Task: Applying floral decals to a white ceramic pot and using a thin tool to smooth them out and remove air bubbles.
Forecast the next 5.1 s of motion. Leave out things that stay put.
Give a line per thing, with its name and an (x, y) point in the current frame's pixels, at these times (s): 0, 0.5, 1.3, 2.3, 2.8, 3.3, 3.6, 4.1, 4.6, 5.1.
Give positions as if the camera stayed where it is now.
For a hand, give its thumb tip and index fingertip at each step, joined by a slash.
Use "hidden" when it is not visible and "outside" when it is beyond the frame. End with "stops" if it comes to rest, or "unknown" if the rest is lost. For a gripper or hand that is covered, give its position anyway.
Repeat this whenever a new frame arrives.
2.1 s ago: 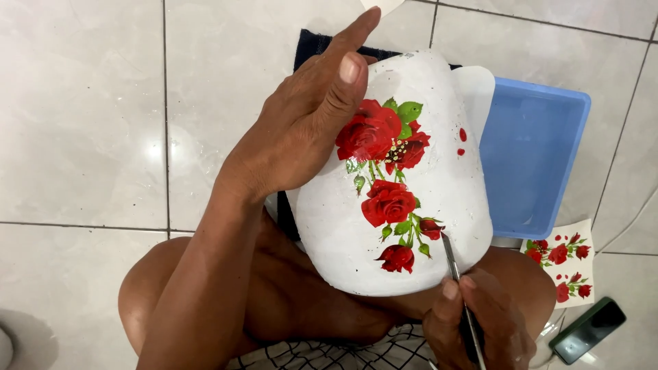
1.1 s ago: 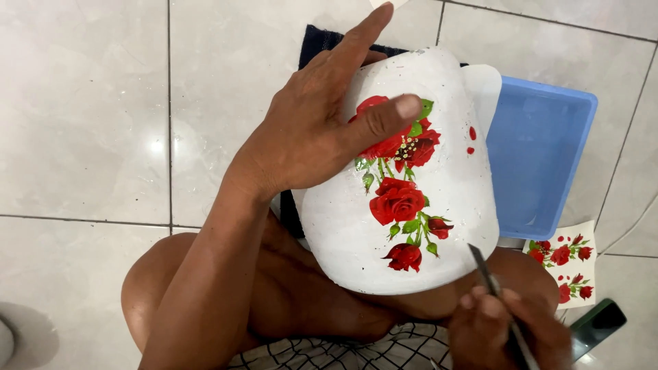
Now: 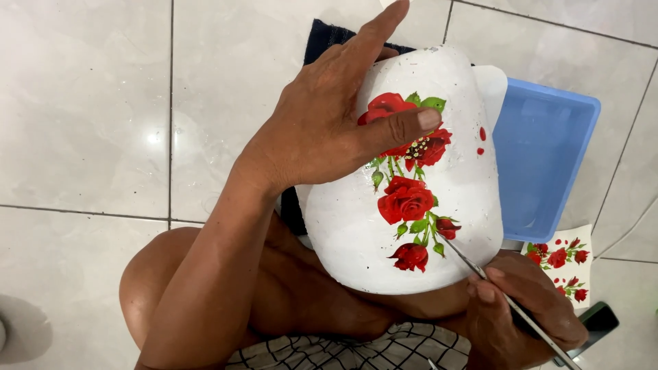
white ceramic pot with rose decals: (407, 177) (407, 175) (403, 172) (396, 160) stops
thin metal utility knife: (511, 302) (515, 303) (543, 294) (540, 279) (542, 282) (541, 283) (539, 288) (499, 308) (507, 308) (519, 301)
left hand: (430, 126)/(399, 10) (433, 125)/(401, 6) (452, 160)/(418, 7) (425, 212)/(482, 103) (433, 216)/(487, 106) (437, 217)/(487, 106) stops
right hand: (472, 280)/(496, 283) (475, 281)/(497, 282) (485, 269)/(507, 262) (482, 260)/(498, 248) (483, 262)/(503, 253) (488, 264)/(506, 254) (491, 265)/(508, 257) (477, 270)/(484, 276) (480, 274)/(487, 275) (487, 278)/(497, 272)

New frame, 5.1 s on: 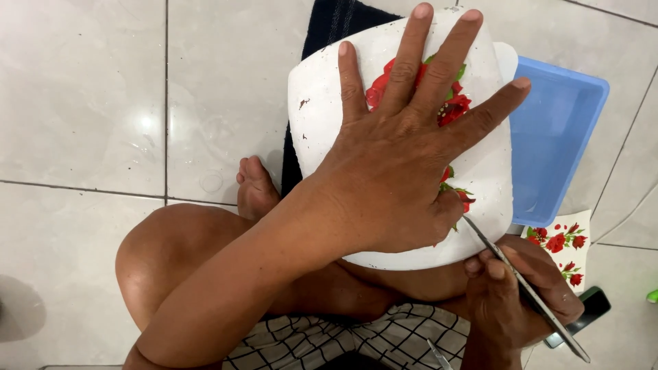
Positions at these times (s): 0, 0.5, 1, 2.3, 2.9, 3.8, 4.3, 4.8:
thin metal utility knife: (526, 287) (567, 255) (571, 243) (570, 198) (566, 180) (563, 263) (558, 268) (558, 280)
left hand: (448, 197)/(515, 85) (461, 203)/(512, 76) (455, 204)/(513, 84) (464, 207)/(515, 88) (462, 205)/(518, 88) (452, 201)/(514, 78) stops
right hand: (494, 264)/(504, 257) (512, 251)/(527, 233) (516, 245)/(524, 221) (533, 213)/(530, 202) (535, 197)/(529, 192) (515, 240)/(532, 234) (506, 242)/(527, 238) (502, 252)/(523, 245)

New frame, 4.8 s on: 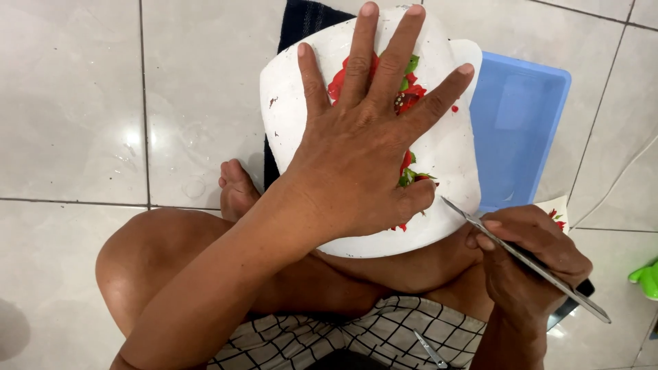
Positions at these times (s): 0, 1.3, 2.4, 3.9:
thin metal utility knife: (525, 259) (525, 267) (545, 280) (475, 283)
left hand: (421, 189)/(464, 71) (420, 186)/(467, 69) (437, 148)/(451, 58) (414, 180)/(470, 76)
right hand: (474, 237)/(492, 228) (474, 236)/(493, 232) (493, 236)/(512, 229) (455, 242)/(469, 248)

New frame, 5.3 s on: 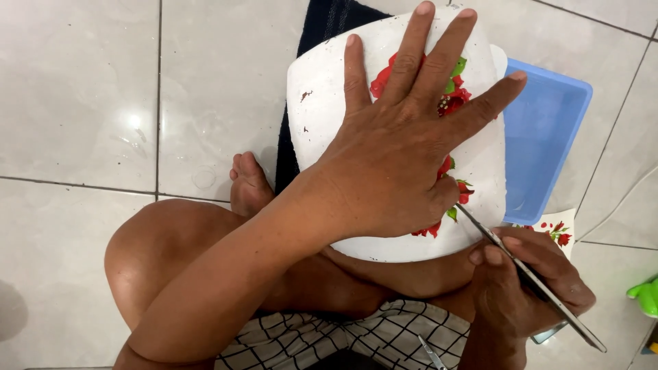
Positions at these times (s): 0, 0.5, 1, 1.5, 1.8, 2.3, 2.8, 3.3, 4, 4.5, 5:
thin metal utility knife: (529, 276) (529, 276) (536, 271) (556, 250) (554, 245) (501, 291) (491, 289) (491, 289) (491, 290) (498, 291) (526, 290)
left hand: (439, 184)/(510, 81) (440, 183)/(511, 81) (444, 185)/(512, 83) (442, 183)/(510, 85) (442, 183)/(510, 84) (436, 185)/(508, 84) (439, 185)/(509, 84) (436, 184)/(511, 84) (445, 186)/(513, 85) (445, 186)/(513, 86) (454, 188)/(515, 85)
right hand: (488, 250)/(512, 250) (485, 247)/(510, 248) (490, 246)/(514, 246) (506, 237)/(518, 225) (508, 233)/(519, 223) (484, 260)/(503, 260) (476, 250)/(486, 255) (476, 249)/(486, 253) (474, 249)/(486, 254) (476, 252)/(492, 258) (489, 253)/(507, 252)

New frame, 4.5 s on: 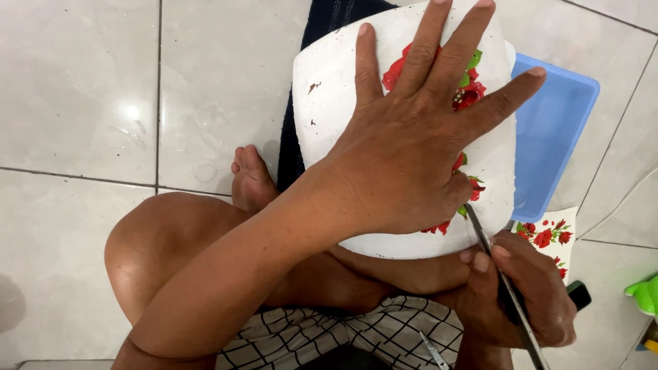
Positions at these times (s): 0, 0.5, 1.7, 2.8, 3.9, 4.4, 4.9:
white ceramic pot with rose decals: (409, 128) (409, 129) (408, 129) (404, 127) (409, 126) (410, 124) (433, 143)
thin metal utility knife: (507, 288) (535, 287) (565, 267) (475, 301) (554, 279) (584, 291) (533, 258)
left hand: (456, 181)/(531, 78) (465, 183)/(533, 77) (467, 182)/(536, 79) (462, 200)/(526, 72) (463, 191)/(535, 77) (470, 177)/(511, 62) (519, 104)/(505, 20)
right hand: (485, 248)/(501, 255) (497, 250)/(516, 248) (518, 246)/(529, 235) (467, 259)/(484, 266) (512, 258)/(530, 248) (545, 269)/(561, 254) (494, 223)/(510, 218)

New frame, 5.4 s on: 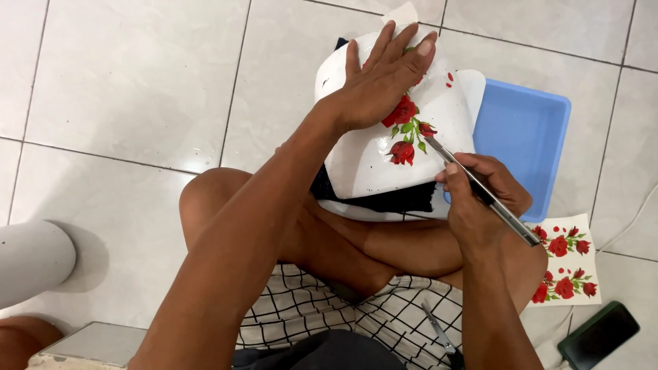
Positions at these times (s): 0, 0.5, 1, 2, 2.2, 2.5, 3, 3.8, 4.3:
white ceramic pot with rose decals: (396, 113) (394, 113) (393, 112) (396, 107) (399, 108) (401, 108) (400, 105) (401, 100) (398, 77)
thin metal utility knife: (481, 190) (482, 190) (488, 196) (504, 198) (496, 175) (475, 190) (475, 195) (520, 223) (507, 218)
left hand: (422, 61)/(431, 37) (422, 60)/(430, 37) (422, 60)/(429, 35) (432, 57)/(434, 33) (436, 56)/(435, 35) (433, 51)/(430, 36) (437, 47)/(432, 33) (445, 154)/(451, 123) (452, 124)/(448, 127)
right hand: (450, 165)/(458, 159) (451, 165)/(459, 160) (459, 168)/(463, 165) (479, 171)/(483, 167) (467, 154)/(477, 144) (453, 168)/(458, 157) (456, 173)/(455, 161) (501, 196)/(506, 192) (492, 197)/(498, 190)

